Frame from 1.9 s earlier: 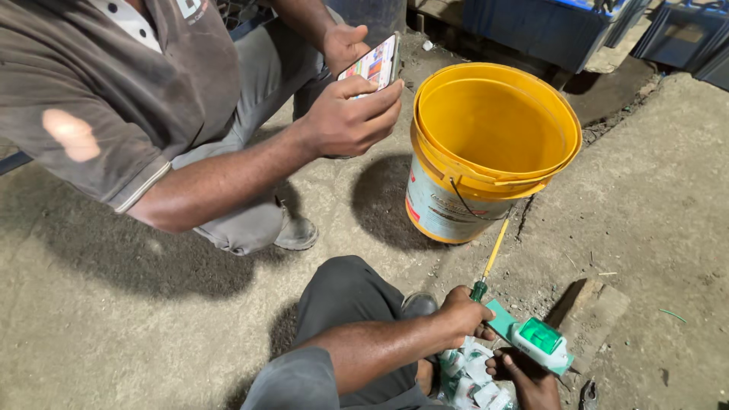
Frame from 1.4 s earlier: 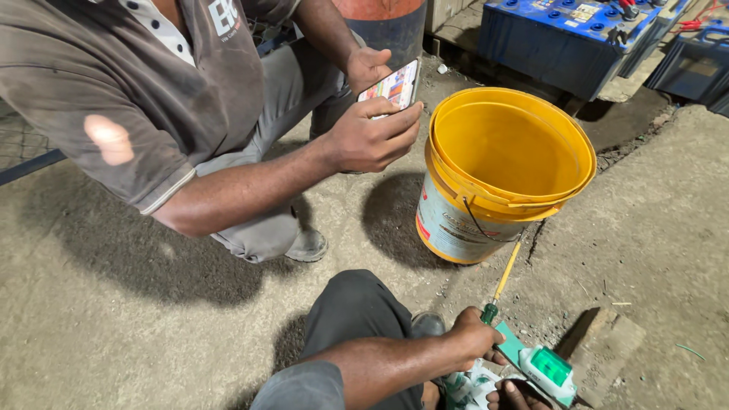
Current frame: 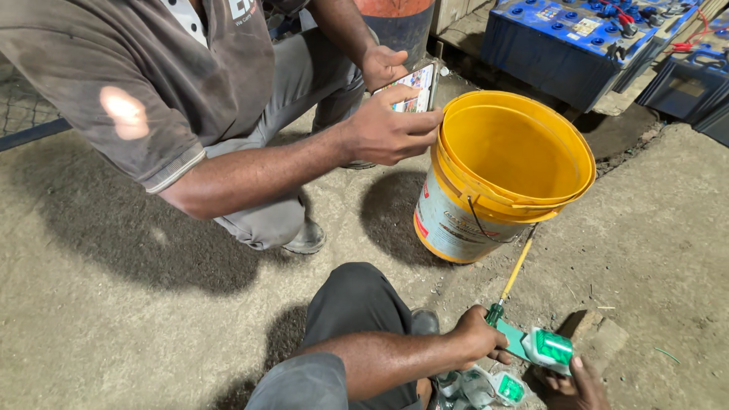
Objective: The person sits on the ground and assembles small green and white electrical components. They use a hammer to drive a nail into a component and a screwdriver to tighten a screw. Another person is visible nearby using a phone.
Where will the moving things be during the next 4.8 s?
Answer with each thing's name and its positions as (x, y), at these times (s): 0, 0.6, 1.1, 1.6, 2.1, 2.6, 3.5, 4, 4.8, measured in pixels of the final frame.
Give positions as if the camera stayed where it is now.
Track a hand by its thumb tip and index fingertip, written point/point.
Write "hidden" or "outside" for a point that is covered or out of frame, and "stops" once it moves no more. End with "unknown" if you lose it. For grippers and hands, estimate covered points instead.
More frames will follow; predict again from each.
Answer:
yellow screwdriver with green handle: (505, 294) (526, 331) (522, 352) (496, 354) (494, 368) (489, 368) (484, 368) (482, 377) (485, 375)
green and white lamp on green plate: (542, 346) (547, 365) (558, 399) (545, 383) (545, 379) (540, 374) (537, 370) stops
left hand: (506, 341)/(496, 324) (509, 373)/(500, 349) (499, 373)/(491, 360) (474, 370)/(477, 344) (474, 379)/(474, 356) (475, 371)/(468, 366) (461, 374)/(465, 362) (466, 377)/(463, 380) (467, 380)/(468, 376)
right hand: (577, 363)/(567, 351) (578, 356)/(565, 350) (545, 381)/(554, 375) (533, 381)/(559, 373) (533, 377)/(554, 375) (529, 372)/(551, 370) (523, 370)/(546, 369) (522, 368)/(545, 371) (521, 367)/(542, 366)

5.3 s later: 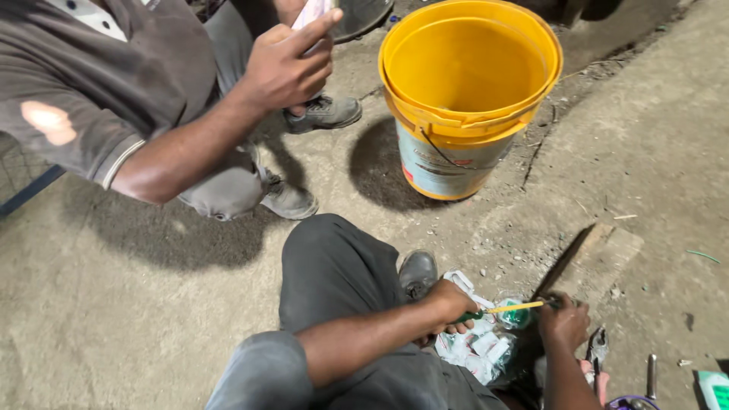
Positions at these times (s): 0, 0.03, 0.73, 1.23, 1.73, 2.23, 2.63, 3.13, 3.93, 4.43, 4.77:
yellow screwdriver with green handle: (492, 311) (493, 308) (493, 309) (497, 305) (472, 311) (477, 305) (485, 303) (488, 308) (481, 309) (483, 306) (492, 296)
left hand: (480, 305)/(476, 309) (479, 306)/(476, 310) (480, 313)/(477, 311) (472, 306)/(473, 300) (457, 307)/(456, 312) (463, 307)/(460, 302) (464, 307)/(462, 296) (470, 306)/(471, 310) (466, 319)/(470, 309) (471, 302)/(471, 292) (467, 306)/(475, 299)
right hand: (545, 302)/(556, 292) (546, 302)/(555, 293) (546, 301)/(570, 294) (548, 306)/(573, 304) (535, 301)/(562, 303) (534, 301)/(563, 302) (536, 301)/(564, 301) (538, 297)/(564, 299) (536, 298)/(558, 296) (537, 295)/(563, 296) (540, 292)/(573, 300)

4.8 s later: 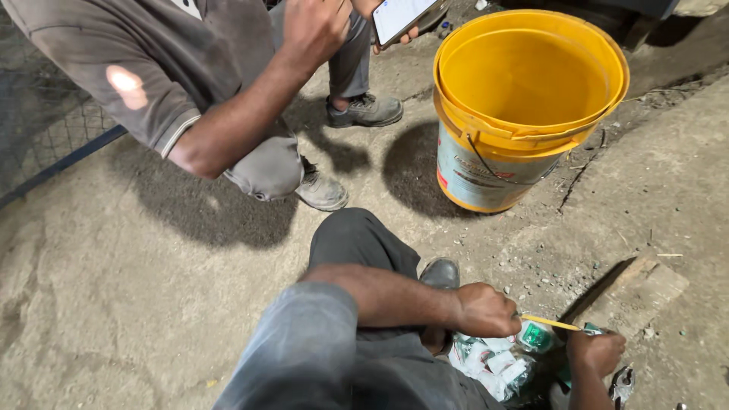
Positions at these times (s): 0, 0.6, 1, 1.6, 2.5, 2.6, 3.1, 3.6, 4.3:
yellow screwdriver with green handle: (526, 317) (526, 307) (504, 313) (498, 316) (512, 315) (509, 310) (513, 314) (520, 313) (506, 321)
green and white lamp on green plate: (591, 330) (590, 325) (574, 317) (557, 323) (554, 323) (554, 321) (546, 321) stops
left hand: (497, 324)/(507, 317) (493, 315)/(496, 306) (489, 312)/(488, 307) (478, 312)/(478, 315) (492, 308)/(491, 312) (495, 306)/(493, 306) (501, 302)/(500, 298) (500, 312)/(508, 304) (491, 320)/(487, 311)
right hand: (575, 318)/(611, 331) (575, 321)/(604, 330) (561, 314)/(591, 318) (540, 323)/(573, 320) (538, 319)/(574, 325) (537, 319)/(573, 325) stops

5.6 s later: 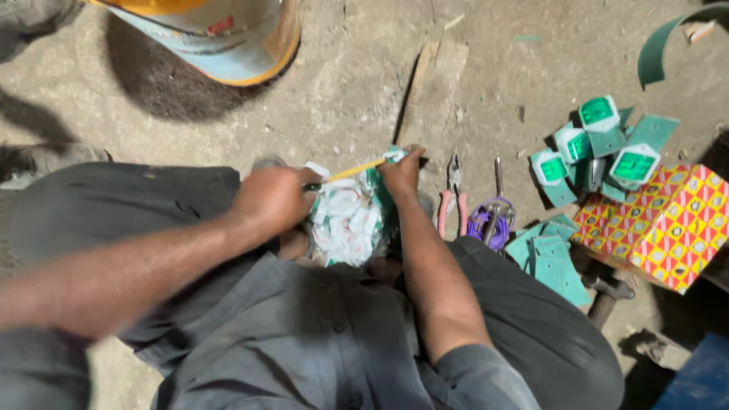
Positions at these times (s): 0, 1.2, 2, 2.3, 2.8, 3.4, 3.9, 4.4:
yellow screwdriver with green handle: (334, 178) (346, 162) (334, 179) (334, 176) (340, 191) (338, 185) (336, 198) (341, 188)
left hand: (308, 195)/(315, 179) (313, 189)/(319, 180) (316, 201)/(322, 183) (306, 217)/(320, 190) (330, 198)/(329, 192) (322, 210)/(324, 194) stops

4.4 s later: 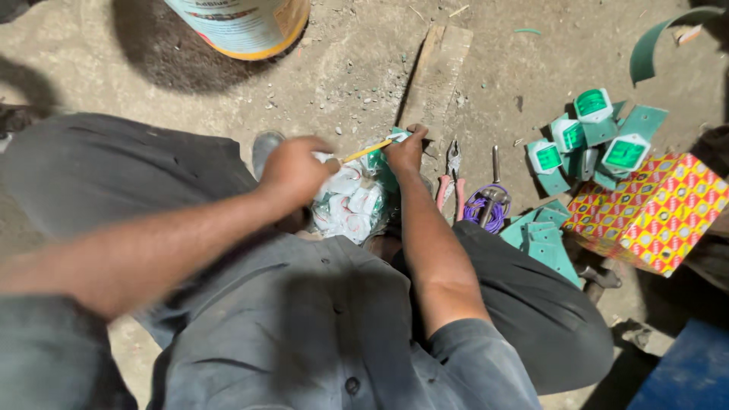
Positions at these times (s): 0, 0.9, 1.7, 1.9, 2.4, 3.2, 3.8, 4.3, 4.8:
yellow screwdriver with green handle: (346, 159) (341, 161) (335, 152) (339, 172) (337, 142) (336, 169) (337, 161) (343, 148) (339, 157)
left hand: (330, 176)/(328, 167) (327, 173)/(326, 163) (308, 187)/(324, 166) (322, 195)/(325, 180) (309, 174)/(315, 162) (321, 179)/(321, 171) (320, 180)/(323, 169) (325, 164)/(331, 155) (320, 173)/(324, 159)

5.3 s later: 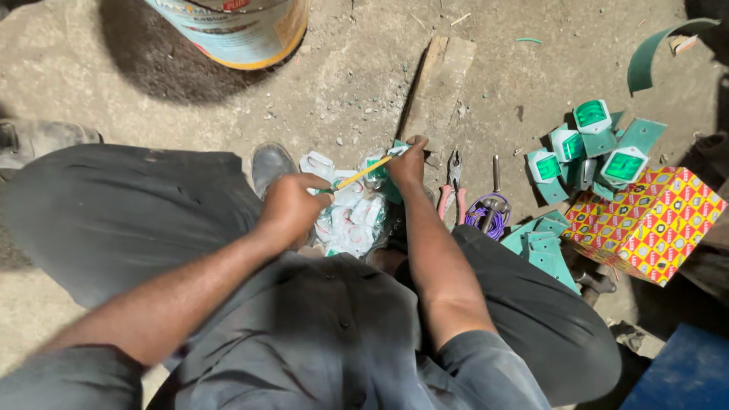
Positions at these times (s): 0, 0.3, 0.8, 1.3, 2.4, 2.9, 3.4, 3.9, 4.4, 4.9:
yellow screwdriver with green handle: (343, 184) (347, 170) (337, 137) (351, 148) (358, 151) (363, 145) (357, 162) (366, 173) (362, 174) (352, 202)
green and white lamp on green plate: (398, 150) (399, 149) (433, 179) (489, 203) (672, 147) (672, 147) (654, 159) stops
green and white lamp in clear wrapper: (376, 170) (376, 170) (376, 170) (376, 170) (376, 170) (376, 170) (376, 170) (376, 170) (376, 170) (433, 177)
left hand: (326, 197)/(327, 185) (325, 192)/(333, 179) (334, 149)/(329, 137) (345, 170)/(342, 152) (347, 171)/(342, 152) (350, 162)/(346, 147) (351, 198)/(359, 178) (368, 201)/(375, 196) (375, 206)/(378, 195) (412, 165)/(404, 162)
right hand: (390, 151)/(414, 136) (390, 154)/(417, 137) (465, 149)/(441, 150) (535, 188)/(496, 161) (631, 158)/(697, 145) (633, 162)/(699, 145) (564, 209)/(579, 183) (509, 262)/(535, 226) (435, 257)/(448, 227) (419, 197)/(452, 159)

